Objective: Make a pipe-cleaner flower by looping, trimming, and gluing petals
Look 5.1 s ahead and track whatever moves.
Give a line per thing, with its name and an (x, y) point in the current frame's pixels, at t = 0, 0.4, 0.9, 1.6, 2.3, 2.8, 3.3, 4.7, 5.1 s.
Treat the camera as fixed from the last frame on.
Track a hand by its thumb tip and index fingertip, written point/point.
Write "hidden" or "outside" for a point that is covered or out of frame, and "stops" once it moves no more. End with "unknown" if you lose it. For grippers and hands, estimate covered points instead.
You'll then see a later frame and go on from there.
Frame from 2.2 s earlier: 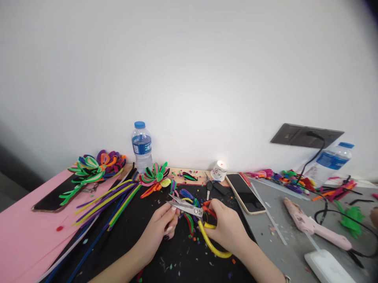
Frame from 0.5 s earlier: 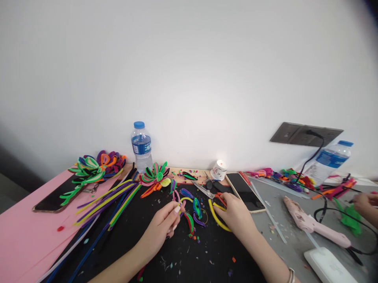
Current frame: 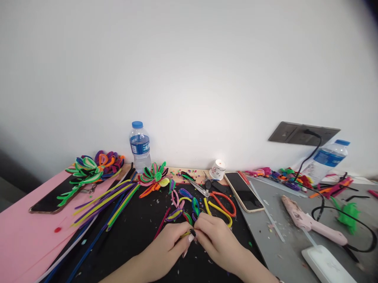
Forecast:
yellow and purple pipe-cleaner petal: (188, 232) (193, 218) (186, 219) (184, 223) (189, 223) (188, 218) (189, 219) (189, 205) (189, 205)
left hand: (194, 233)/(188, 251) (185, 214)/(190, 218) (187, 219)/(189, 225) (189, 221)/(185, 235) (183, 223)/(173, 237) (181, 215)/(175, 233) (182, 218)/(177, 237) (170, 203)/(163, 216) (181, 222)/(172, 235)
right hand: (199, 231)/(198, 238) (207, 215)/(205, 224) (199, 220)/(200, 231) (198, 227)/(200, 237) (199, 221)/(201, 230) (200, 218)/(204, 229) (202, 217)/(202, 227) (199, 228)/(194, 234) (200, 222)/(192, 212)

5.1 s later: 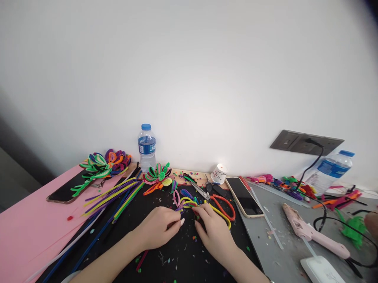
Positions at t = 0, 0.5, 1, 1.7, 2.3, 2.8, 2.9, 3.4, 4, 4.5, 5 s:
purple pipe cleaner: (110, 197) hidden hidden (187, 212) (200, 212) (200, 214) (200, 214) (203, 213) (205, 211) (202, 220) (208, 212)
left hand: (181, 220)/(172, 231) (131, 187)/(125, 192) unknown
right hand: (199, 222)/(192, 211) (204, 214)/(196, 212) (203, 214)/(196, 212) (192, 234)/(192, 215) (200, 213)/(199, 215) (199, 216)/(198, 215) (199, 215)/(199, 214) (201, 213)/(200, 215) (203, 210)/(203, 217) (196, 224)/(200, 231) (203, 212)/(204, 215)

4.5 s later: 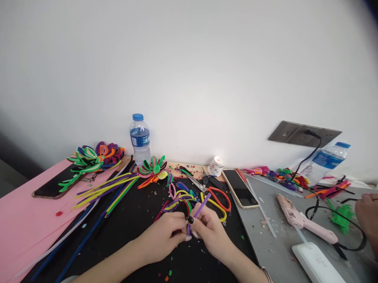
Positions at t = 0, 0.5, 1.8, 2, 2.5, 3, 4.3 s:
purple pipe cleaner: (197, 213) (204, 205) (204, 206) (202, 207) (200, 213) (194, 218) (197, 208)
left hand: (189, 234)/(185, 244) (181, 204)/(182, 202) (187, 222)/(187, 226) (185, 214)/(185, 210) (181, 205)/(180, 214) (189, 234)/(187, 242) (188, 225)/(185, 232)
right hand: (192, 217)/(195, 223) (199, 205)/(200, 208) (195, 209)/(196, 214) (196, 206)/(197, 208) (191, 213)/(191, 216) (185, 225)/(190, 230) (191, 212)/(194, 218)

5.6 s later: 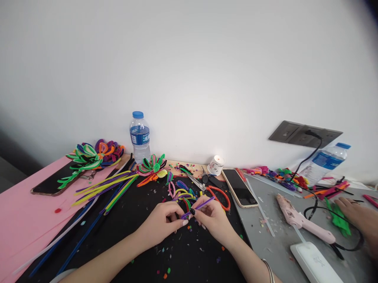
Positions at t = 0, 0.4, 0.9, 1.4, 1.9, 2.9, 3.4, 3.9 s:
left hand: (186, 221)/(184, 224) (187, 223)/(179, 230) (183, 205)/(177, 214) (185, 215)/(185, 215) (183, 213)/(177, 219) (183, 213)/(185, 210) (181, 209)/(178, 217) (181, 204)/(183, 207)
right hand: (192, 211)/(195, 212) (193, 210)/(196, 216) (192, 210)/(196, 218) (195, 207)/(197, 213) (193, 210)/(194, 217) (196, 212)/(196, 218) (195, 212)/(196, 220) (191, 210)/(193, 219)

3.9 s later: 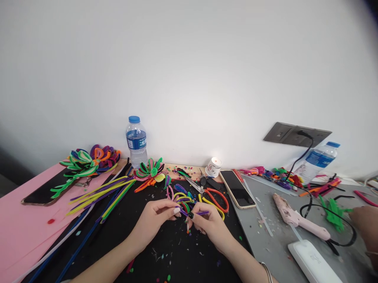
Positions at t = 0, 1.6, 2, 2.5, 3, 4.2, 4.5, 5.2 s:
purple pipe cleaner: (193, 215) (171, 199) (170, 205) (183, 193) (186, 198) stops
pink hot glue gun: (295, 218) hidden (213, 206) (218, 204) (216, 205) (212, 209) stops
left hand: (179, 208)/(181, 211) (167, 199)/(169, 192) (168, 198)/(169, 192) (168, 199)/(171, 190) (172, 205)/(173, 197) (176, 211)/(176, 204) (176, 211)/(176, 205) (177, 208)/(175, 204)

